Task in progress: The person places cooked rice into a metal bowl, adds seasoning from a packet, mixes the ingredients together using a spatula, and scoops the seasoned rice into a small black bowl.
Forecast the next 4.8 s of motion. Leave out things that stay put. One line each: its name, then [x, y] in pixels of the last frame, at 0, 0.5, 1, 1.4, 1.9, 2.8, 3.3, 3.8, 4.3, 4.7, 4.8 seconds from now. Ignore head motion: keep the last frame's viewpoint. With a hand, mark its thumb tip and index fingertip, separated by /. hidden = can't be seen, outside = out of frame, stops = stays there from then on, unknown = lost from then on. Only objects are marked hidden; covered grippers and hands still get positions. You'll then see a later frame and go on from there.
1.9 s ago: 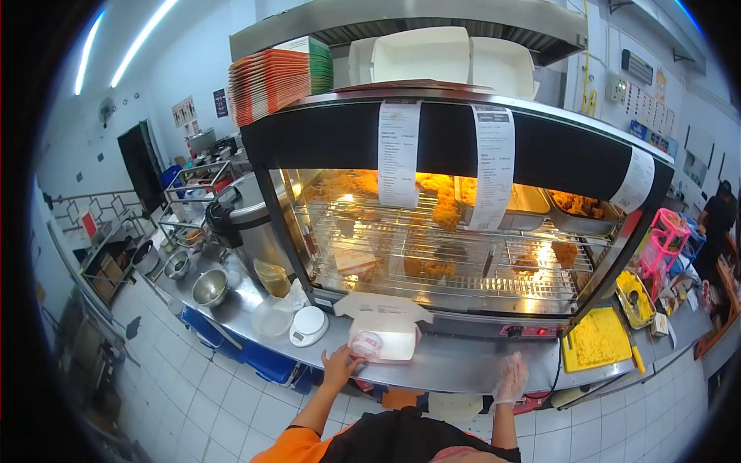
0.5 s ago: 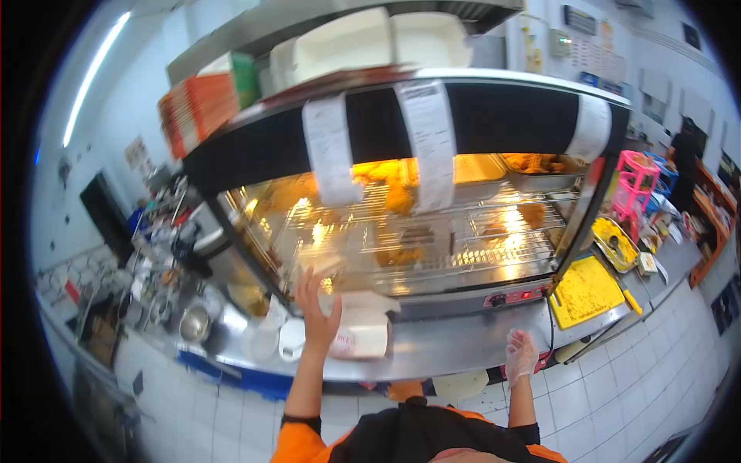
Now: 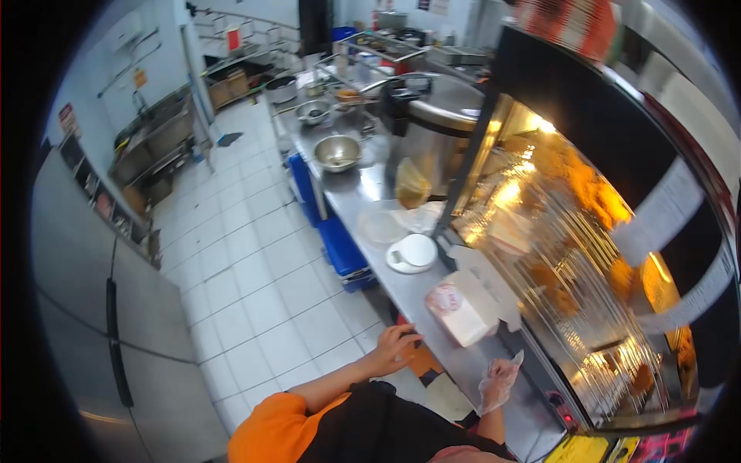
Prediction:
left hand: [412, 358]/[422, 339] [257, 309]/[257, 300] [249, 240]/[251, 238] [215, 267]/[213, 269] [235, 146]/[235, 144] [285, 101]/[293, 94] stops
right hand: [513, 366]/[506, 355] [314, 231]/[310, 237] [287, 162]/[283, 168] [250, 151]/[251, 157] [287, 177]/[289, 180] [296, 180]/[301, 183] [247, 178]/[248, 180] [260, 170]/[258, 176] [260, 171]/[260, 175] [259, 177]/[260, 179] [259, 177]/[259, 178]

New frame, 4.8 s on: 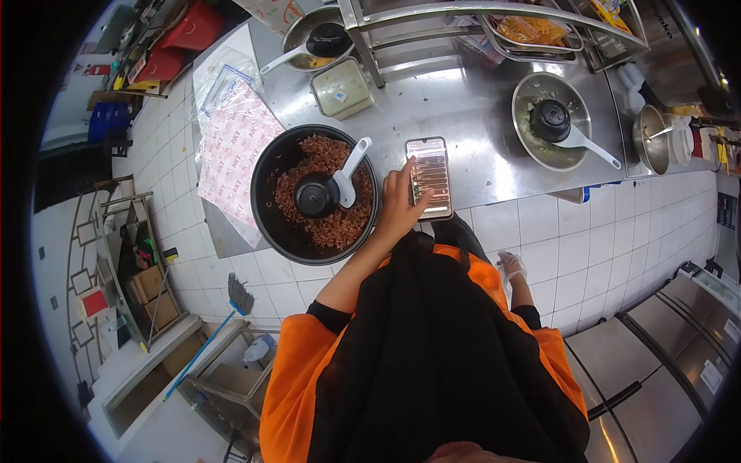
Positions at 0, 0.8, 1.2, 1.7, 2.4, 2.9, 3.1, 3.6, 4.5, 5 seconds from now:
smartphone: [430, 177] [434, 175] [429, 143] [434, 94] stops
metal mixing bowl: [320, 39] [320, 39] [320, 39] [320, 39] [320, 39] [320, 39] [318, 40] [223, 144] [284, 169] [284, 169]
small black bowl: [328, 39] [328, 39] [328, 39] [328, 39] [328, 39] [328, 39] [326, 40] [228, 140] [290, 169] [290, 169]
white rice spatula: [287, 57] [287, 57] [287, 57] [287, 57] [287, 57] [287, 57] [283, 57] [198, 164] [255, 192] [255, 192]
rice cooker pot of red rice: [317, 194] [317, 194] [317, 194] [317, 194] [317, 194] [317, 194] [317, 194] [315, 185] [412, 139] [412, 139]
left hand: [428, 193]/[413, 161] [452, 174]/[425, 139] [460, 159]/[477, 123] [418, 278]/[416, 273] [374, 256]/[375, 253] [288, 63]/[289, 74] [294, 59]/[299, 63] [205, 175]/[214, 167] [317, 231]/[330, 247] [509, 221]/[509, 224]
right hand: [499, 258]/[498, 258] [498, 250]/[499, 253] [497, 270]/[496, 266] [479, 301]/[477, 299] [497, 288]/[496, 282] [522, 295]/[521, 291] [492, 254]/[499, 236] [386, 186]/[396, 153] [519, 244]/[508, 229] [516, 342]/[507, 349]

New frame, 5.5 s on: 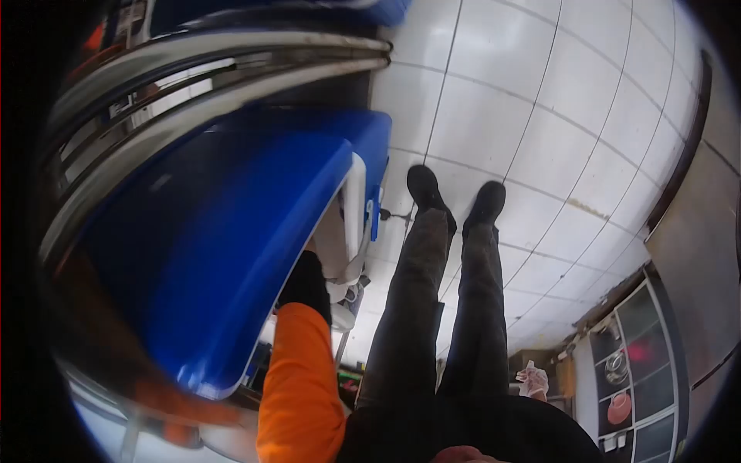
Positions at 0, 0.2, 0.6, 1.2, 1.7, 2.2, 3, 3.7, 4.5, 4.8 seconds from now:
small black bowl: [260, 416] [260, 416] [260, 416] [260, 416] [260, 416] [260, 416] [260, 416] [260, 416] [257, 423] [265, 444]
plastic-wrapped white rice portion: hidden hidden hidden hidden [338, 379] [346, 454] outside outside [302, 447] [299, 458]
plastic-wrapped white rice portion: hidden hidden hidden hidden [330, 338] [344, 423] [297, 419] stops
left hand: [302, 165]/[301, 162] [308, 153]/[306, 150] [313, 153]/[308, 150] [317, 156]/[309, 152] [347, 387]/[333, 368] outside/[328, 460] [297, 439]/[291, 439] outside [304, 449]/[297, 443] [301, 462]/[293, 452]
right hand: [529, 362]/[523, 371] [522, 346]/[518, 356] [527, 340]/[527, 344] [527, 335]/[522, 340] [521, 364]/[520, 349] [338, 437]/[328, 427] outside outside/[269, 462] [272, 438]/[254, 436] [271, 458]/[252, 454]

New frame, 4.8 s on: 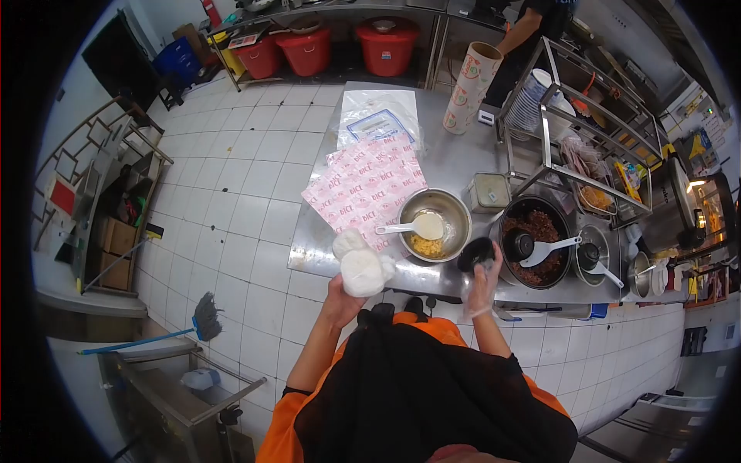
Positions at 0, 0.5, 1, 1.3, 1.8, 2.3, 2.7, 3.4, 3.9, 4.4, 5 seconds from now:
small black bowl: [476, 255] [468, 268] stops
white rice spatula: [413, 227] [413, 227] [413, 227] [413, 227] [413, 227] [413, 227] [413, 227] hidden hidden [469, 217] [489, 206]
plastic-wrapped white rice portion: [364, 272] [403, 273] [407, 277] [412, 264] [416, 265] [410, 270] [424, 240] [421, 213] [387, 203] [398, 208] [423, 210]
left hand: [338, 268]/[364, 255] [394, 267]/[399, 264] [402, 264]/[398, 250] [385, 265]/[391, 263] [404, 266]/[411, 245] [395, 257]/[424, 247] [409, 218]/[426, 215] [409, 190]/[425, 184] [357, 188]/[383, 180] [375, 185]/[400, 180] [412, 187]/[436, 184]
right hand: [475, 263]/[497, 241] [470, 288]/[478, 280] [413, 272]/[418, 244] [421, 262]/[430, 239] [423, 273]/[434, 241] [424, 275]/[441, 244] [441, 268]/[455, 225] [451, 207]/[448, 199] [417, 227]/[427, 214] [482, 220]/[486, 217] [509, 203]/[505, 203]

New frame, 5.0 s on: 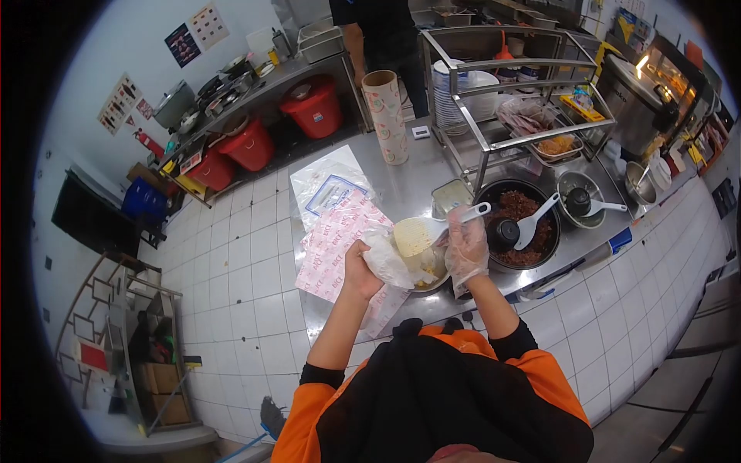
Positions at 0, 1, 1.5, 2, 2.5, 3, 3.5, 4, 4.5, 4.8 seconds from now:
white rice spatula: [438, 227] [432, 232] [454, 240] [460, 241] [421, 251] [410, 277] [394, 312] stops
plastic-wrapped white rice portion: [390, 256] [394, 251] [399, 250] [370, 231] [341, 256] stops
plastic-wrapped white rice portion: [355, 313] [355, 313] [355, 313] [355, 313] [355, 313] [357, 304] [395, 255] [405, 261] [409, 264] [407, 267]
left hand: [367, 245]/[388, 229] [372, 234]/[391, 231] [373, 242]/[392, 234] [329, 236]/[348, 220] [330, 287]/[304, 282] [366, 316]/[346, 288] [397, 272]/[375, 244] [385, 272]/[391, 255] [386, 274]/[402, 262] [394, 276]/[396, 251]
right hand: [453, 215]/[453, 214] [435, 229]/[433, 225] [454, 240]/[455, 236] [457, 243]/[458, 239] [428, 257]/[427, 250] [402, 289]/[390, 271] [403, 251]/[404, 235] [407, 263]/[410, 228] [412, 272]/[415, 243] [412, 269]/[409, 247]

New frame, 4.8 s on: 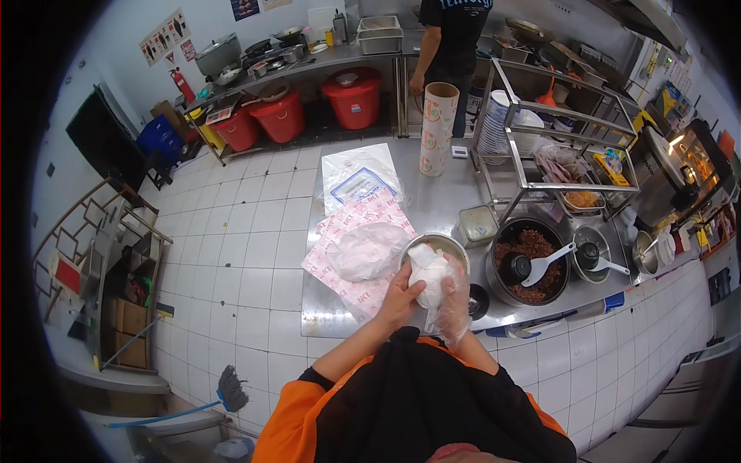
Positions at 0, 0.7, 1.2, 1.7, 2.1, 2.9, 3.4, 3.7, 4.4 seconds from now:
plastic-wrapped white rice portion: [431, 275] [437, 284] [434, 284] [435, 302] [420, 281] [409, 258] [426, 246] [443, 243] [426, 249]
left hand: [421, 281]/[427, 258] [419, 274]/[421, 256] [400, 243]/[403, 234] [390, 274]/[391, 273] [420, 287]/[427, 272] [381, 241]/[400, 229] [397, 262]/[393, 239] [359, 264]/[355, 249] [434, 266]/[426, 236]
right hand: [442, 279]/[440, 258] [445, 281]/[443, 255] [453, 285]/[439, 261] [455, 295]/[439, 278] [447, 275]/[438, 257] [462, 268]/[467, 255] [431, 260]/[438, 239] [471, 241]/[454, 234] [439, 253]/[431, 248]

